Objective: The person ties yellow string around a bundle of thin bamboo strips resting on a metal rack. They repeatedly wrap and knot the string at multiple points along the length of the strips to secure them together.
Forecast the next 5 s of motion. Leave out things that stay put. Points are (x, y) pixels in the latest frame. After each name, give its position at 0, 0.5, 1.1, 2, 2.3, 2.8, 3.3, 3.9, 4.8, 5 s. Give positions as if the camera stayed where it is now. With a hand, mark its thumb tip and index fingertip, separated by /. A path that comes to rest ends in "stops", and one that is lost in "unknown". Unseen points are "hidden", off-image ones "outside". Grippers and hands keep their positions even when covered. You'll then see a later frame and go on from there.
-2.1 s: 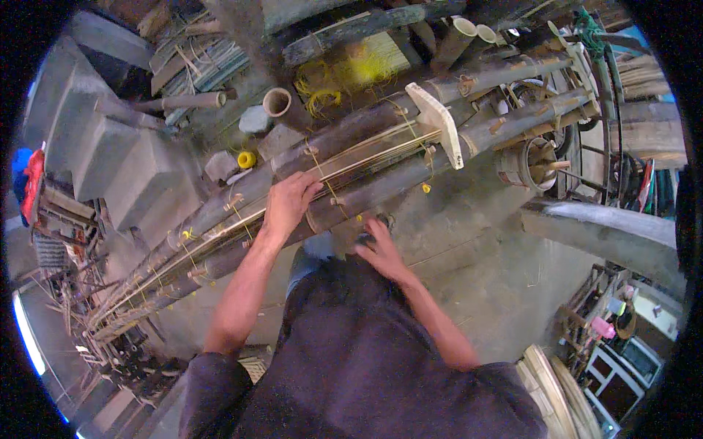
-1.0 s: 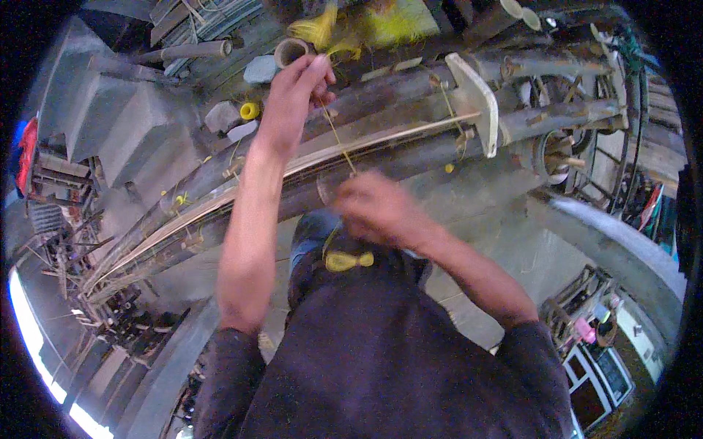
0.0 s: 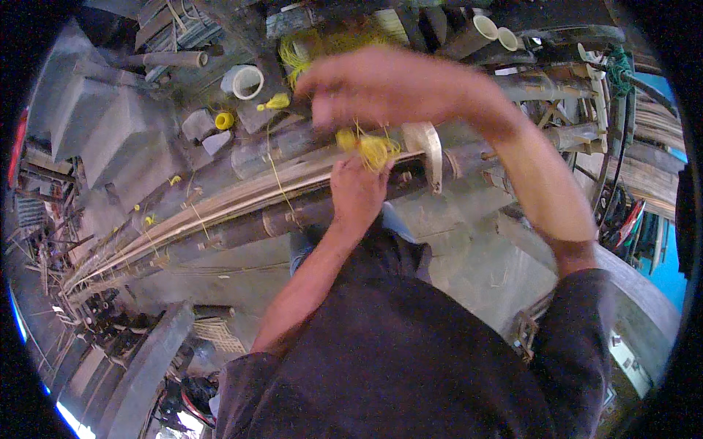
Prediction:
yellow string bundle: (275, 102) hidden hidden (204, 160) (214, 306) (190, 221) (198, 211) hidden hidden hidden
yellow string bundle: (368, 146) (339, 150) (305, 79) hidden hidden hidden hidden hidden hidden hidden
yellow string bundle: hidden (410, 256) (361, 253) hidden hidden hidden hidden hidden hidden hidden
yellow string bundle: hidden hidden hidden hidden hidden hidden hidden hidden (94, 287) (134, 192)
left hand: (394, 168)/(389, 160) (393, 152)/(389, 156) (238, 57)/(233, 55) (216, 217)/(215, 216) (207, 220)/(208, 214) (94, 78)/(119, 67) (164, 216)/(165, 202) (160, 187)/(157, 177) (165, 238)/(166, 231) (165, 233)/(166, 228)
right hand: (317, 117)/(311, 102) (373, 233)/(370, 230) (377, 272)/(371, 251) (190, 127)/(201, 126) (229, 279)/(236, 275) (213, 333)/(228, 325) (255, 231)/(245, 227) (201, 256)/(200, 247) (90, 258)/(98, 242) (139, 165)/(153, 164)

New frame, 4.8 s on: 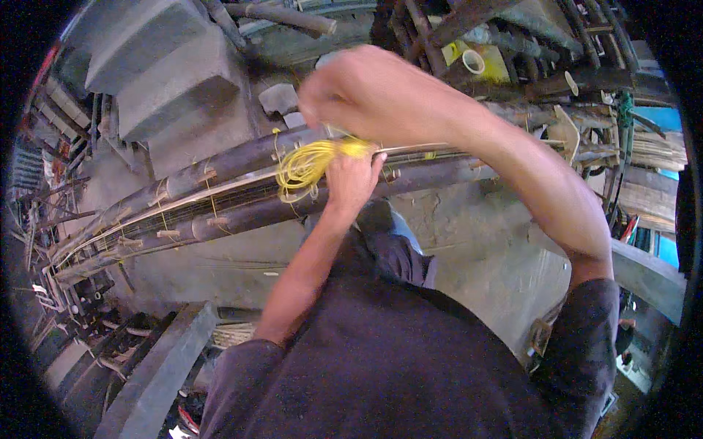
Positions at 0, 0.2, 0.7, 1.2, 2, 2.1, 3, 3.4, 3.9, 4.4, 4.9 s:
yellow string bundle: (313, 162) (331, 96) (337, 52) (306, 28) (289, 111) (289, 111) (289, 111) (289, 111) hidden hidden hidden
yellow string bundle: hidden hidden (335, 249) (407, 137) (351, 210) (351, 210) (351, 210) (351, 210) (351, 210) hidden hidden
yellow string bundle: hidden hidden hidden hidden hidden hidden (218, 146) (265, 322) (297, 142) (300, 136) (295, 88)
left hand: (377, 160)/(369, 154) (384, 152)/(375, 150) (378, 96)/(380, 108) (340, 53)/(334, 40) (258, 237)/(267, 228) (255, 233)/(264, 224) (290, 172)/(286, 170) (279, 177)/(278, 175) (281, 153)/(279, 164) (273, 156)/(266, 162) (291, 98)/(285, 109)
right hand: (309, 114)/(319, 107) (348, 72)/(360, 81) (353, 241)/(358, 239) (424, 125)/(423, 122) (408, 138)/(409, 132) (410, 144)/(411, 139) (212, 119)/(237, 119) (274, 229)/(278, 223) (310, 160)/(312, 164) (305, 160)/(313, 159) (270, 266)/(282, 265)

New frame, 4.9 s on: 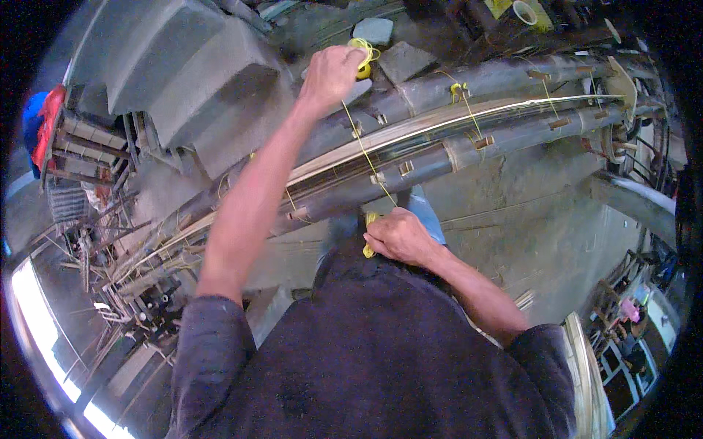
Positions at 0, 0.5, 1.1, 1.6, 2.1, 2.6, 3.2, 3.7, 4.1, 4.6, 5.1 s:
yellow string bundle: hidden hidden (252, 136) (199, 100) hidden hidden hidden hidden hidden hidden hidden
yellow string bundle: hidden hidden hidden (301, 263) (316, 237) (316, 237) hidden hidden hidden hidden hidden
yellow string bundle: hidden hidden hidden hidden hidden (188, 166) (175, 153) hidden hidden hidden hidden
yellow string bundle: hidden hidden hidden hidden hidden (211, 176) (237, 282) hidden hidden hidden hidden
yellow string bundle: hidden hidden hidden hidden hidden hidden hidden hidden (183, 181) (150, 191) (194, 192)
left hand: (362, 64)/(353, 77) (255, 135)/(263, 129) (297, 176)/(296, 177) (265, 123)/(277, 133) (221, 120)/(225, 103) (243, 198)/(243, 193) (216, 159)/(225, 171) (179, 176)/(184, 170) (163, 182)/(162, 177) (152, 200)/(151, 197) (152, 210)/(156, 205)
right hand: (366, 249)/(379, 246) (324, 239)/(322, 220) (247, 117)/(268, 113) (309, 226)/(292, 210) (279, 258)/(277, 250) (188, 155)/(200, 147) (250, 226)/(236, 216) (224, 228)/(217, 221) (212, 214)/(216, 207) (219, 248)/(224, 244) (245, 281)/(247, 277)

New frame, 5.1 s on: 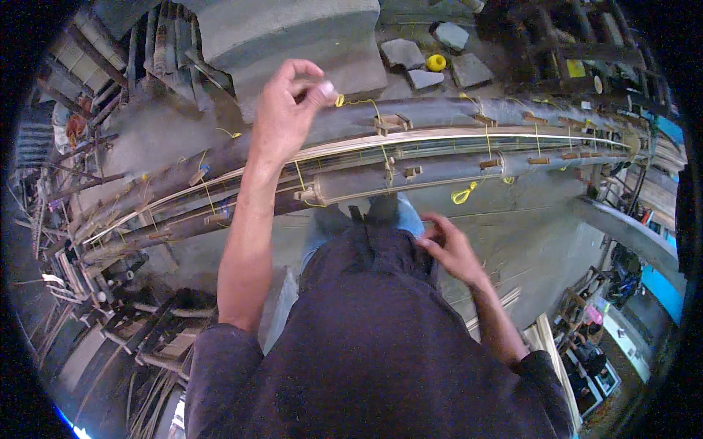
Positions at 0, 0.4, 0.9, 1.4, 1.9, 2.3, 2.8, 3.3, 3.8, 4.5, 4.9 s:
yellow string bundle: hidden hidden (324, 103) (352, 129) (378, 155) (397, 174) (439, 173) (403, 191) (368, 209) hidden hidden
yellow string bundle: hidden hidden hidden (336, 168) (261, 191) hidden hidden hidden (335, 96) (335, 96) hidden
yellow string bundle: hidden hidden hidden hidden hidden hidden hidden hidden hidden (263, 113) (220, 129)
yellow string bundle: hidden hidden hidden hidden hidden hidden hidden hidden (204, 156) (271, 219) (280, 227)
left hand: (327, 82)/(323, 81) (355, 134)/(355, 119) (323, 111)/(317, 110) (375, 148)/(368, 141) (368, 149)/(362, 145) (367, 64)/(360, 81) (102, 363)/(104, 376) outside (162, 409)/(173, 401) (305, 156)/(299, 158) (289, 118)/(292, 133)
right hand: (419, 235)/(417, 230) (479, 131)/(478, 120) (455, 178)/(453, 171) (340, 126)/(353, 117) (364, 212)/(360, 206) (454, 140)/(448, 131) (452, 192)/(463, 182) (472, 132)/(473, 127) (366, 239)/(364, 214) (272, 85)/(282, 91) (286, 245)/(293, 246)

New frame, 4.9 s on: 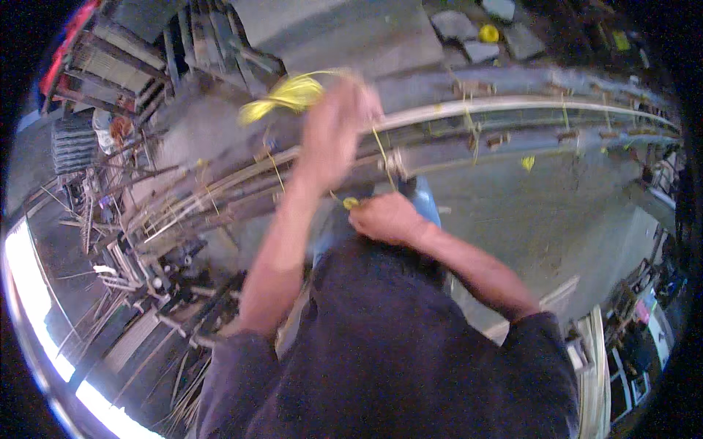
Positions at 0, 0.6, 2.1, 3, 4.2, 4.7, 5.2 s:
yellow string bundle: (351, 204) (459, 174) (459, 174) hidden hidden hidden hidden
yellow string bundle: hidden hidden hidden hidden (226, 258) (182, 262) (142, 265)
left hand: (366, 79)/(367, 98) (266, 118)/(271, 107) (180, 141)/(189, 130) (159, 204)/(167, 195) (214, 192)/(217, 188) (193, 132)/(200, 132) (185, 213)/(186, 207)
right hand: (362, 223)/(369, 223) (311, 231)/(307, 222) (312, 129)/(315, 122) (342, 122)/(362, 123) (214, 235)/(222, 232) (235, 263)/(220, 245) (138, 262)/(142, 254)

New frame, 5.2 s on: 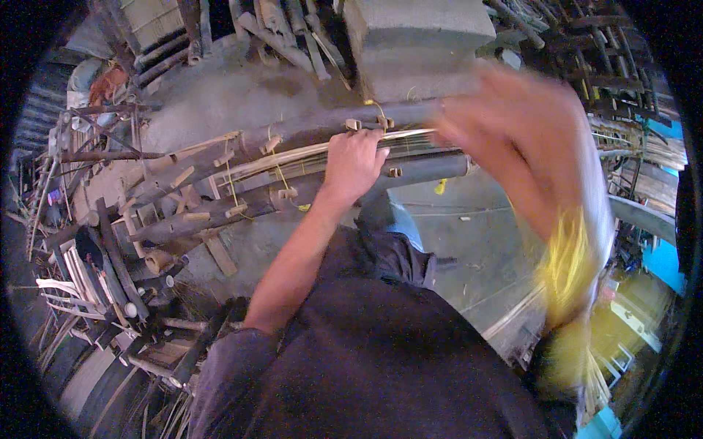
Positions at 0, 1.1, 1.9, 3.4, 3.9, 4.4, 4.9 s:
yellow string bundle: (566, 269) (374, 79) hidden hidden hidden hidden hidden
yellow string bundle: hidden hidden hidden (167, 126) (265, 43) (207, 135) (275, 63)
yellow string bundle: hidden hidden hidden hidden (284, 83) (251, 147) (241, 247)
left hand: (386, 149)/(377, 143) (356, 56)/(347, 67) (309, 158)/(308, 161) (262, 169)/(261, 169) (254, 169)/(256, 167) (250, 169)/(250, 172) (257, 82)/(245, 88)
right hand: (425, 177)/(419, 166) (464, 167)/(464, 166) (294, 72)/(305, 78) (221, 103)/(252, 105) (276, 79)/(274, 88) (211, 151)/(218, 163) (232, 259)/(241, 257)

